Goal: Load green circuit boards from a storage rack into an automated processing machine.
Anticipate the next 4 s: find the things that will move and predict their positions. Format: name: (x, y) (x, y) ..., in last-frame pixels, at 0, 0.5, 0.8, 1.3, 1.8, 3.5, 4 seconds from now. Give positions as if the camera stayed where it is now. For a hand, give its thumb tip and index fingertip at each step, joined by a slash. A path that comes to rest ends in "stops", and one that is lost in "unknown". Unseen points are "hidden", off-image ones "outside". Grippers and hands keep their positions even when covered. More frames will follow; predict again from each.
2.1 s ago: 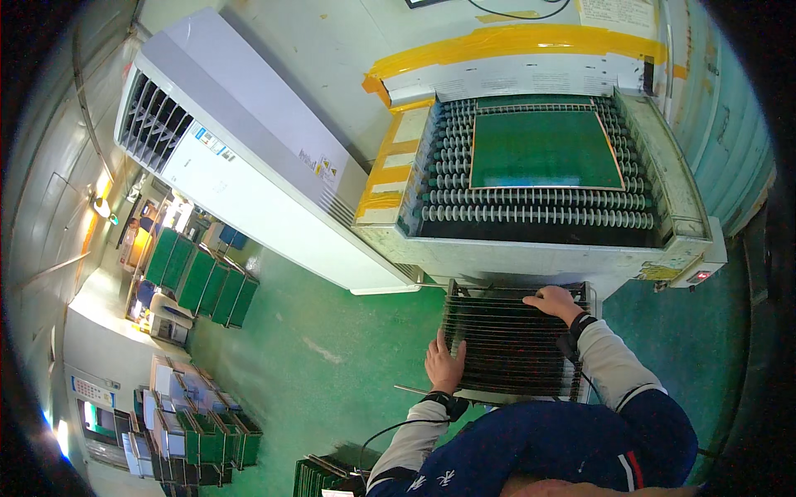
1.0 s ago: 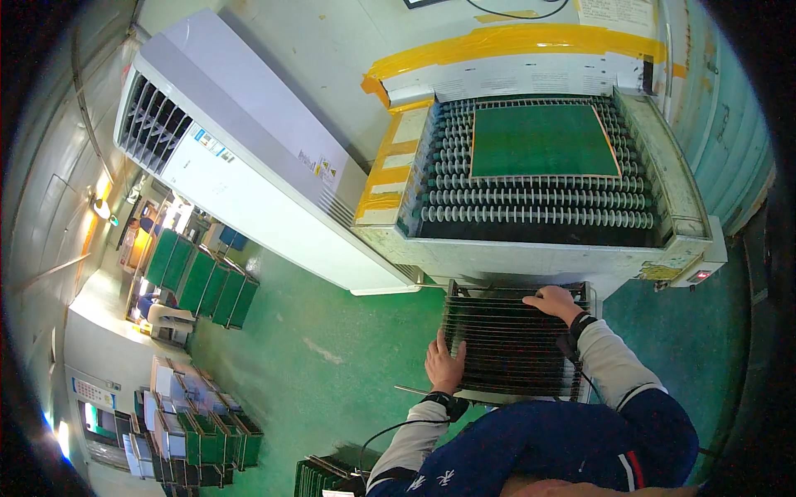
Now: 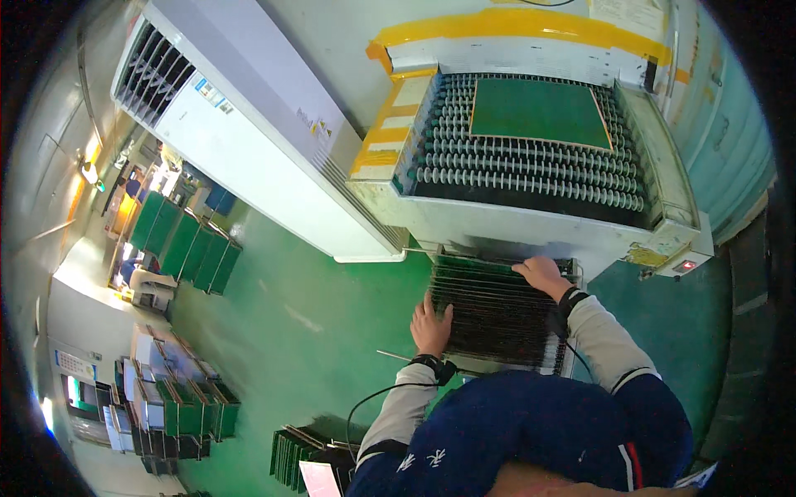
green circuit board: (498, 265) (447, 297) (505, 176) (521, 200) (502, 178) (494, 129) (494, 129)
right hand: (513, 268)/(529, 275) (531, 255)/(538, 252) (614, 194)/(613, 193) (576, 231)/(575, 230) (541, 228)/(540, 235) (507, 276)/(519, 275) (508, 276)/(522, 278)

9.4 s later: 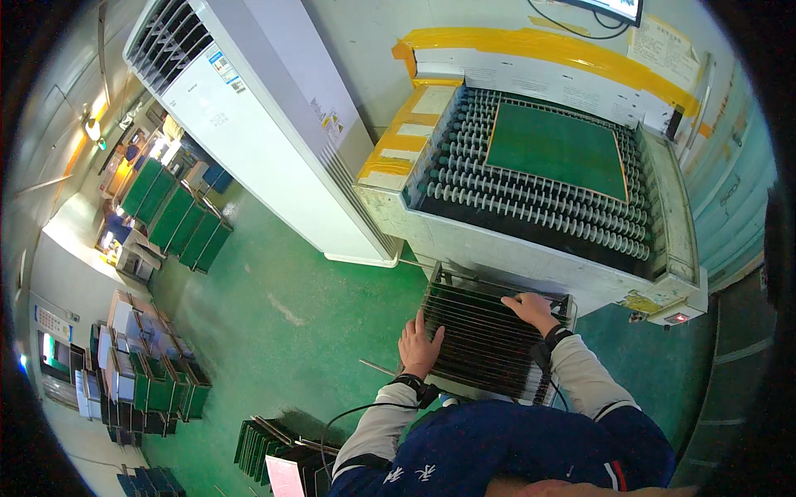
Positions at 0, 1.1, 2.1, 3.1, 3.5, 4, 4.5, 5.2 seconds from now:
green circuit board: hidden (454, 309) (472, 312) (576, 238) (563, 218) (557, 195) (558, 195) (538, 186)
right hand: (503, 300)/(515, 303) (509, 293)/(520, 296) (518, 299)/(529, 293) (573, 271)/(572, 272) (541, 261)/(531, 273) (538, 245)/(526, 258) (540, 244)/(526, 257) (500, 310)/(512, 309)

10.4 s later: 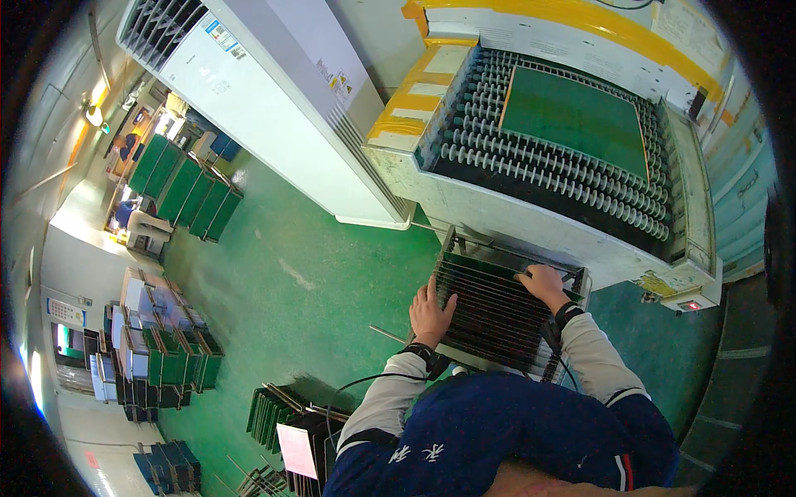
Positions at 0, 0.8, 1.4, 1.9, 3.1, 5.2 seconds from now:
green circuit board: (499, 271) (499, 271) (499, 271) (499, 271) (612, 169) (605, 154)
right hand: (516, 277)/(528, 278) (517, 277)/(529, 277) (518, 277)/(529, 276) (516, 277)/(529, 278) (637, 229)/(634, 220) (512, 277)/(520, 284)

